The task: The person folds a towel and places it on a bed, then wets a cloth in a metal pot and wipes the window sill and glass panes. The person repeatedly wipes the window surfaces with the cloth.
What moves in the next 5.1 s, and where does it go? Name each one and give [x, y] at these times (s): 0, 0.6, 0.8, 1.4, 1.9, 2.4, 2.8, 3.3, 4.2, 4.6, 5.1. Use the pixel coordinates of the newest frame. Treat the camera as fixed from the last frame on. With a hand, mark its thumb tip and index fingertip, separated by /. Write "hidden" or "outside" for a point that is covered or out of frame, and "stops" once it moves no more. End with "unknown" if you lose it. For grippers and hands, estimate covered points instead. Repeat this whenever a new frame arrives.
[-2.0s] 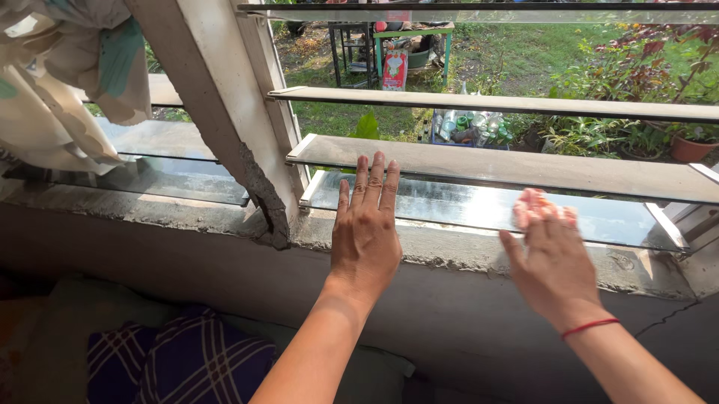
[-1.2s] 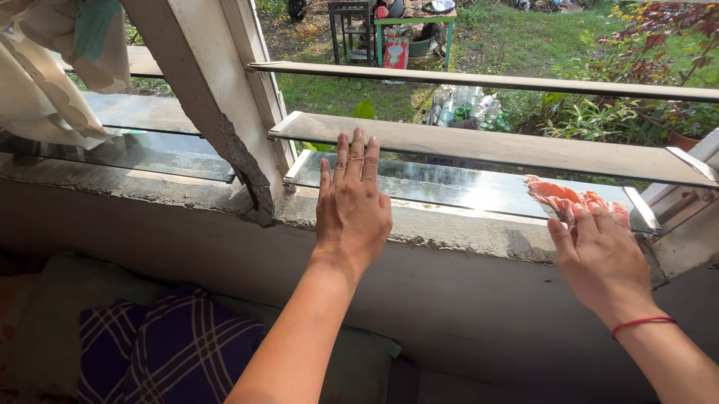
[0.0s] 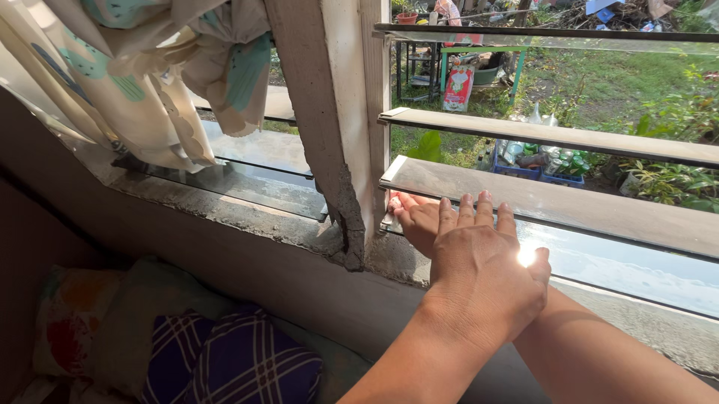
orange cleaning cloth: [395, 203] [527, 227] [598, 242] outside outside outside [633, 257] outside [453, 210] [411, 212] [506, 249]
left hand: [540, 250]/[497, 200] [535, 247]/[506, 205] [539, 247]/[510, 205] [526, 241]/[499, 204] [530, 241]/[508, 203] [528, 241]/[507, 202] [518, 249]/[507, 204] [503, 257]/[501, 198] [528, 262]/[514, 217] [525, 261]/[512, 221] [521, 259]/[512, 219]
right hand: [397, 225]/[400, 204] [519, 247]/[516, 226] [612, 258]/[608, 239] outside outside outside [598, 283]/[602, 238] outside [454, 249]/[454, 216] [413, 242]/[409, 212] [446, 280]/[442, 255]

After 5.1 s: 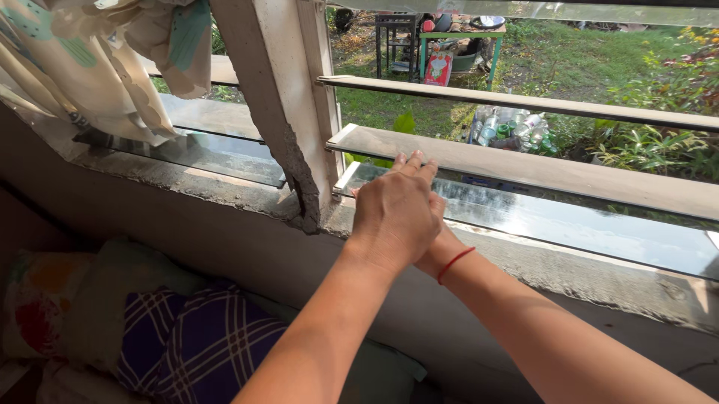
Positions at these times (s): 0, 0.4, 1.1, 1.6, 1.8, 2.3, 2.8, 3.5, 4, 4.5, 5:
orange cleaning cloth: [422, 187] [511, 215] [604, 232] [639, 243] [644, 233] [702, 251] [674, 296] [597, 196] outside [615, 207] outside
left hand: [432, 193]/[428, 161] [461, 177]/[442, 156] [582, 193]/[579, 202] [646, 237]/[600, 208] [632, 187]/[603, 179] outside [611, 208]/[601, 203] [513, 178]/[522, 111] [502, 189]/[510, 119] [504, 199]/[516, 120] [494, 196]/[517, 118]
right hand: [375, 220]/[371, 198] [568, 184]/[534, 157] [675, 198]/[668, 164] outside/[709, 212] outside outside/[715, 152] outside [540, 220]/[548, 191] [696, 236]/[678, 222] [588, 222]/[594, 200] [672, 223]/[691, 228]

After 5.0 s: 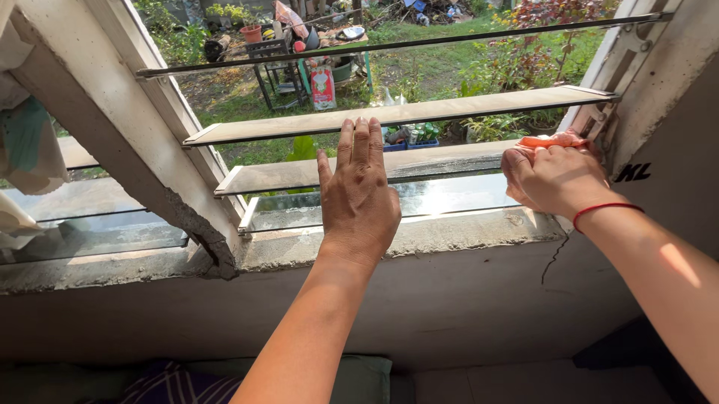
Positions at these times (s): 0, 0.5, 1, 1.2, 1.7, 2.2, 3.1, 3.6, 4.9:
orange cleaning cloth: [545, 146] [529, 137] [448, 152] [440, 156] [531, 142] [530, 153] [496, 148] [450, 153] [403, 156]
left hand: [377, 185]/[371, 119] [381, 185]/[370, 121] [382, 191]/[368, 126] [378, 190]/[369, 124] [376, 190]/[369, 122] [370, 191]/[364, 118] [363, 192]/[359, 120] [348, 185]/[360, 123] [384, 163]/[363, 127]
right hand: [518, 167]/[534, 166] [493, 147]/[504, 147] [431, 180]/[408, 163] [432, 197]/[426, 188] [509, 159]/[524, 178] [511, 169]/[509, 163] [475, 169]/[465, 156] [445, 195]/[426, 173] [369, 198]/[356, 176]

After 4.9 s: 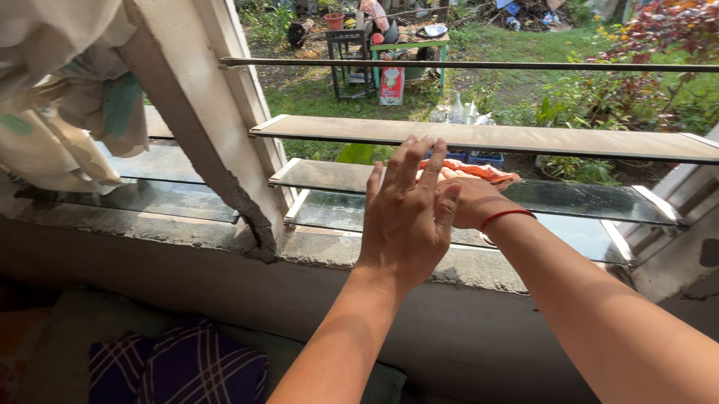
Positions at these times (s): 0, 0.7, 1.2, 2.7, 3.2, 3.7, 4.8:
orange cleaning cloth: [470, 174] [506, 188] [606, 186] [482, 202] [518, 218] [571, 209] [316, 166]
left hand: [456, 184]/[440, 142] [447, 185]/[437, 146] [448, 184]/[436, 144] [420, 177]/[436, 180] [480, 155]/[481, 158] [402, 187]/[425, 123] [433, 173]/[413, 136]
right hand: [424, 211]/[414, 185] [498, 229]/[488, 195] [584, 199]/[577, 201] [575, 124]/[515, 150] [535, 175]/[517, 177] [555, 214]/[588, 180] [285, 183]/[290, 168]

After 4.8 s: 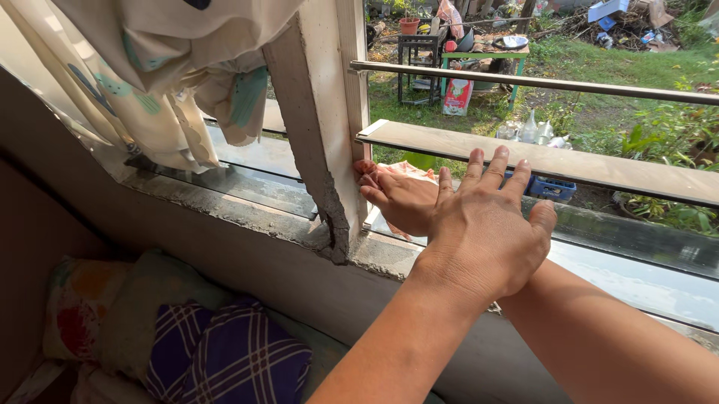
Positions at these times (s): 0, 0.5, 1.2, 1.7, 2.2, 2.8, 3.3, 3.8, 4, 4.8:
orange cleaning cloth: [395, 175] [388, 167] [589, 195] [383, 173] [355, 174] [383, 174] [376, 177] [379, 175] [420, 176] [616, 229]
left hand: [543, 202]/[516, 158] [547, 197]/[521, 154] [571, 202]/[537, 157] [413, 215]/[413, 162] [450, 272]/[451, 226] [454, 275]/[453, 223] [455, 275]/[452, 226] [457, 278]/[453, 219] [454, 279]/[452, 212] [596, 301]/[598, 238]
right hand: [365, 188]/[367, 173] [368, 189]/[367, 177] [569, 208]/[573, 201] [393, 195]/[392, 186] [361, 183]/[356, 186] [389, 180]/[397, 185] [384, 190]/[376, 191] [376, 179]/[382, 186] [422, 191]/[404, 184] [606, 238]/[588, 216]

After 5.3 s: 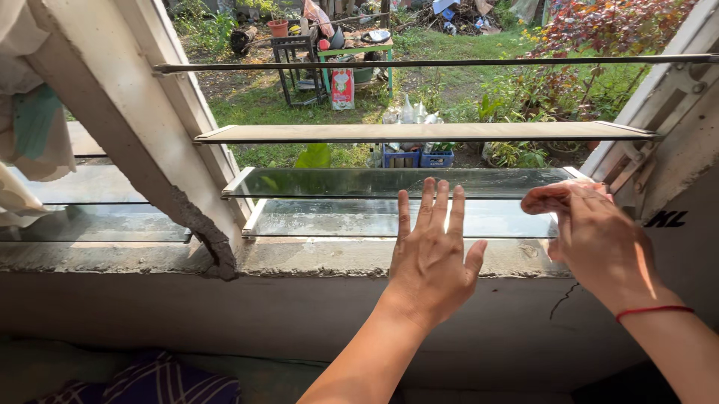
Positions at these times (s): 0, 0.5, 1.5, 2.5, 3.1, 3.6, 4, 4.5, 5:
orange cleaning cloth: [556, 199] [526, 170] [454, 189] [439, 183] [279, 193] [329, 179] [421, 208] [705, 109] [448, 148]
left hand: [481, 243]/[453, 188] [478, 261]/[441, 199] [436, 260]/[436, 195] [383, 280]/[382, 217] [280, 274]/[267, 217] [270, 199]/[268, 193] [394, 186]/[401, 180] [436, 248]/[423, 184] [420, 261]/[416, 201]
right hand: [556, 214]/[538, 203] [535, 182]/[552, 211] [444, 213]/[443, 185] [432, 196]/[438, 180] [274, 214]/[270, 183] [366, 158]/[344, 154] [485, 170]/[435, 189] [679, 118]/[705, 115] [440, 162]/[439, 140]

